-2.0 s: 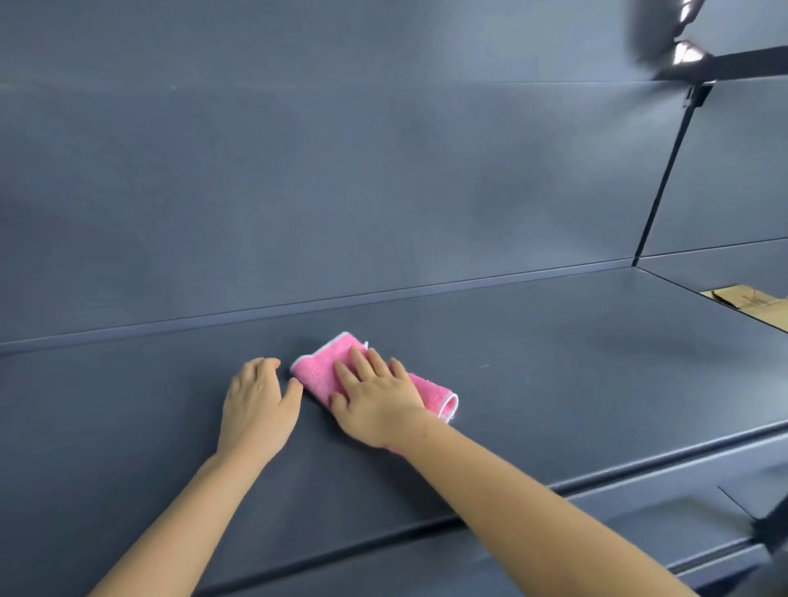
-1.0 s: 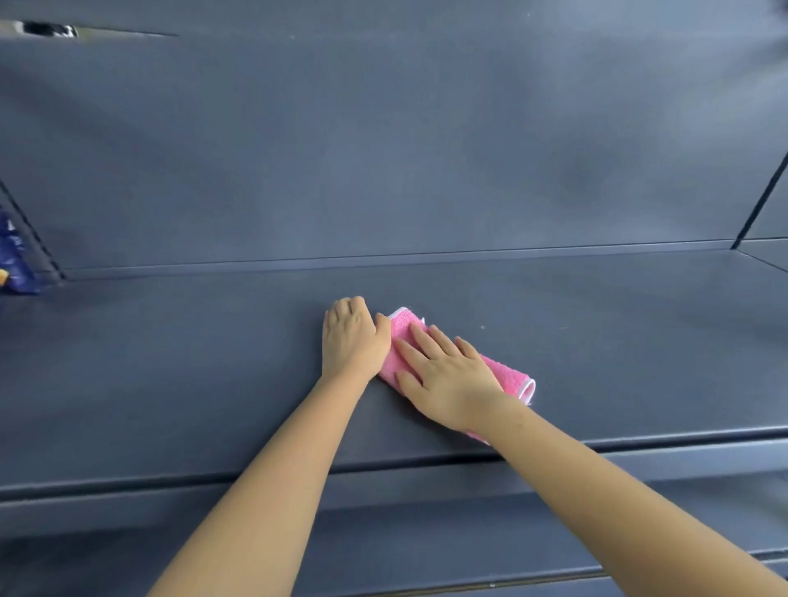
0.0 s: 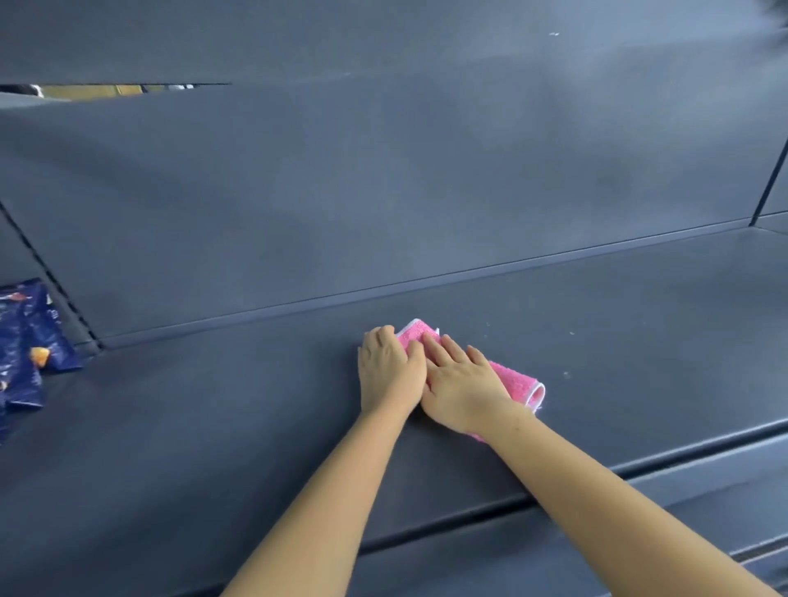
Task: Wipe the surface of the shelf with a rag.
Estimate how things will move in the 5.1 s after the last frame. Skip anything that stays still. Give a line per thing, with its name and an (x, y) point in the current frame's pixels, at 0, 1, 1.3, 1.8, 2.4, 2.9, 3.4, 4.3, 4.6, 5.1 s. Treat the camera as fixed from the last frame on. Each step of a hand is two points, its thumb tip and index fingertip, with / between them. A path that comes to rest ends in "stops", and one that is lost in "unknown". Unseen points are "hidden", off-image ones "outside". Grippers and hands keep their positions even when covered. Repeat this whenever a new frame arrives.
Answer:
pink cleaning rag: (463, 379) (367, 341) (335, 392) (422, 453) (277, 381) (317, 363) (224, 365) (160, 377) (136, 406) (101, 456)
left hand: (405, 339)/(389, 327) (320, 332)/(317, 318) (324, 334)/(329, 352) (439, 417)/(413, 355) (291, 360)/(276, 334) (342, 365)/(334, 319) (235, 347)/(227, 331) (169, 357)/(157, 340) (147, 382)/(130, 362) (108, 430)/(79, 409)
right hand: (415, 372)/(408, 337) (334, 344)/(335, 320) (333, 359)/(324, 369) (402, 332)/(398, 328) (337, 330)/(342, 319) (315, 329)/(328, 311) (312, 339)/(325, 314) (307, 348)/(321, 319) (198, 375)/(217, 339) (189, 387)/(214, 354)

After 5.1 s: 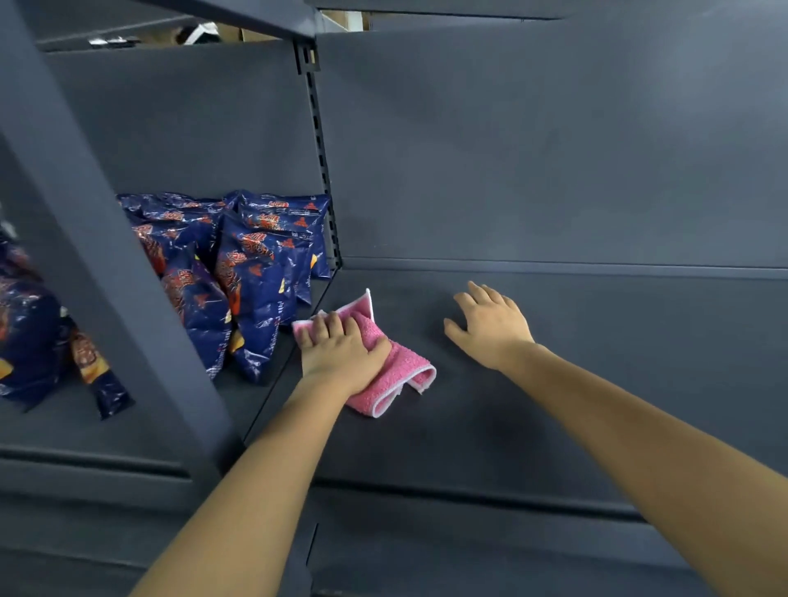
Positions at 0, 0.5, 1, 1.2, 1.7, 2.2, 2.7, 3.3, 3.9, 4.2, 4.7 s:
pink cleaning rag: (364, 357) (353, 399) (346, 467) (345, 491) (352, 476) (355, 468) (469, 481) outside outside outside outside
left hand: (379, 337)/(346, 313) (372, 373)/(328, 349) (359, 429)/(301, 404) (369, 450)/(298, 428) (350, 517)/(329, 398) (306, 495)/(314, 442) (428, 497)/(433, 457) (745, 543)/(746, 494) outside outside outside
right hand: (445, 318)/(457, 293) (372, 361)/(382, 323) (387, 485)/(358, 431) (400, 494)/(365, 428) (358, 526)/(347, 432) (378, 527)/(349, 466) (509, 537)/(473, 471) outside outside outside outside

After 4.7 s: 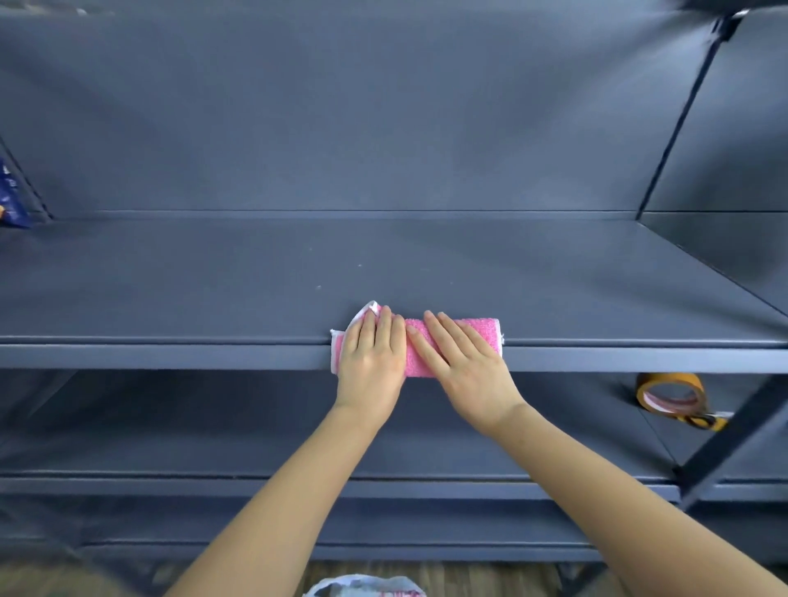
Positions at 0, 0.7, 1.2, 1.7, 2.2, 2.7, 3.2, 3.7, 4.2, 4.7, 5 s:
pink cleaning rag: (416, 346) (582, 351) (684, 352) (713, 350) (720, 355) (715, 420) (609, 445) (610, 443) (605, 453) (589, 406) (597, 442)
left hand: (394, 365)/(395, 338) (555, 368)/(555, 339) (657, 379)/(654, 346) (695, 383)/(675, 336) (700, 326)/(687, 310) (663, 418)/(687, 398) (593, 462)/(602, 442) (531, 420)/(516, 396) stops
right hand: (454, 362)/(420, 327) (620, 357)/(580, 330) (707, 361)/(695, 321) (735, 369)/(715, 324) (756, 349)/(719, 332) (758, 422)/(719, 400) (627, 453)/(604, 430) (595, 450)/(572, 428) (586, 442)/(569, 421) (569, 397)/(571, 379) (575, 430)/(572, 405)

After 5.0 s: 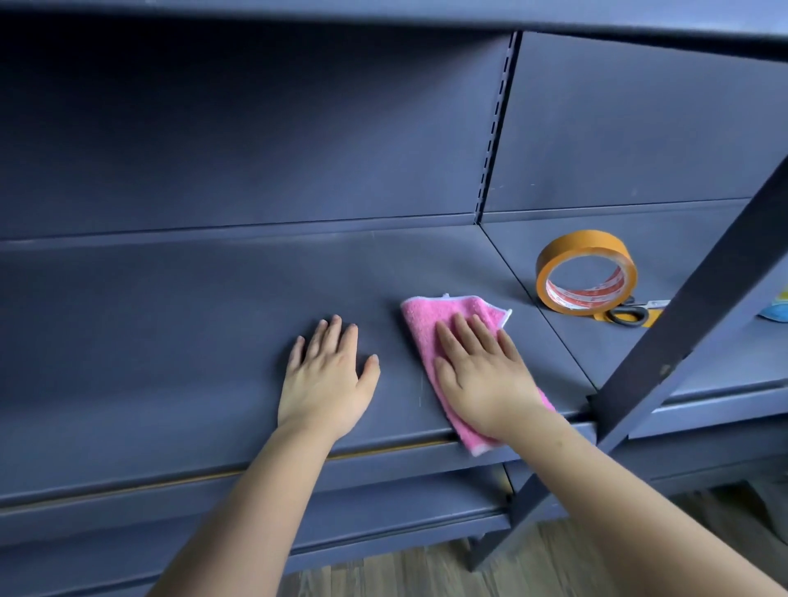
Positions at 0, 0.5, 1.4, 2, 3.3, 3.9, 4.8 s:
pink cleaning rag: (474, 367) (469, 358) (463, 287) (475, 265) (386, 368) (390, 360) (293, 388)
left hand: (368, 347)/(351, 312) (368, 347)/(351, 310) (370, 346)/(350, 309) (370, 344)/(350, 303) (227, 352)/(197, 323) (219, 351)/(199, 326) (224, 353)/(198, 317)
right hand: (438, 351)/(440, 314) (432, 345)/(428, 308) (439, 277)/(440, 256) (453, 255)/(456, 242) (342, 353)/(349, 314) (350, 344)/(358, 308) (244, 372)/(258, 323)

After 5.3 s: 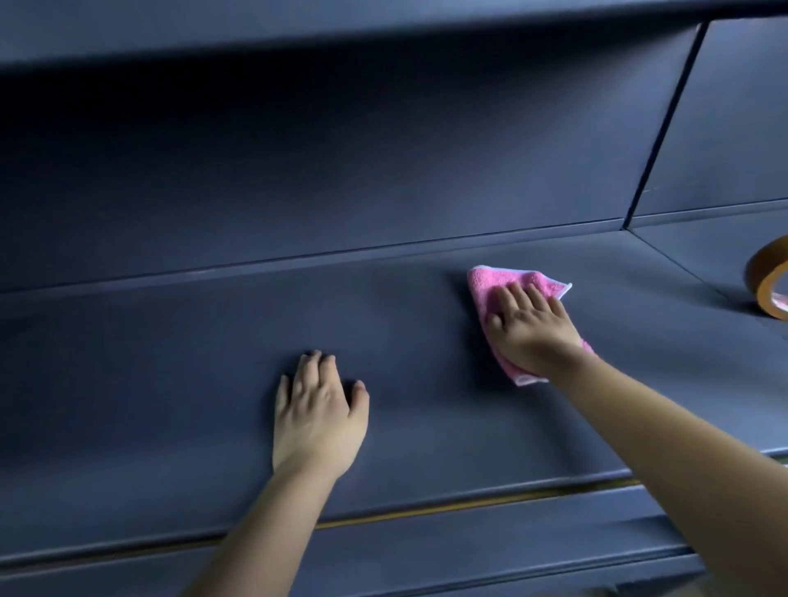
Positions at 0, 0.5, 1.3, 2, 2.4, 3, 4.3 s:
pink cleaning rag: (526, 324) (423, 287) (422, 334) (476, 387) (352, 428) (370, 354) (250, 445)
left hand: (353, 372)/(325, 341) (353, 372)/(328, 338) (333, 370)/(315, 344) (284, 381)/(249, 356) (283, 391)/(253, 362) (259, 382)/(217, 347) (178, 406)/(145, 374)
right hand: (492, 311)/(499, 286) (391, 279)/(394, 267) (385, 322)/(386, 295) (430, 370)/(433, 327) (305, 410)/(315, 359) (330, 341)/(343, 307) (195, 428)/(210, 376)

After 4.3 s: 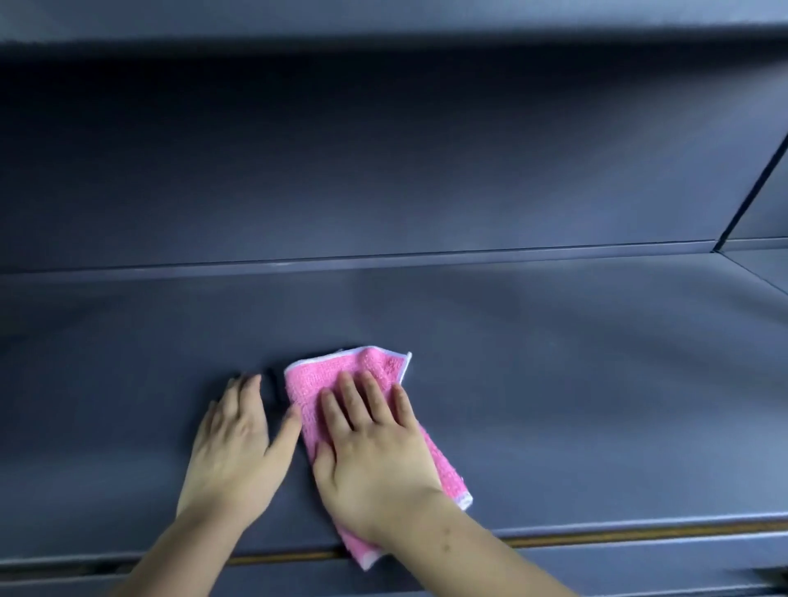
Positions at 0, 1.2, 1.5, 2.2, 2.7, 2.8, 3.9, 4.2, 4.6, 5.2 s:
pink cleaning rag: (369, 450) (335, 434) (335, 427) (285, 455) (336, 411) (328, 375) (273, 348) (260, 368) (236, 352) (217, 343)
left hand: (289, 403)/(249, 366) (284, 400)/(270, 352) (349, 366)/(338, 326) (310, 394)/(310, 338) (354, 358)/(348, 316) (340, 330)/(333, 298) (281, 311)/(273, 285) (266, 325)/(262, 297) (236, 318)/(231, 292) (218, 311)/(210, 288)
right hand: (319, 428)/(323, 375) (376, 400)/(357, 330) (386, 368)/(396, 334) (392, 367)/(403, 329) (392, 363)/(401, 325) (392, 363)/(401, 325) (382, 361)/(392, 328) (266, 328)/(292, 307) (273, 339)/(295, 336) (273, 346)/(295, 331)

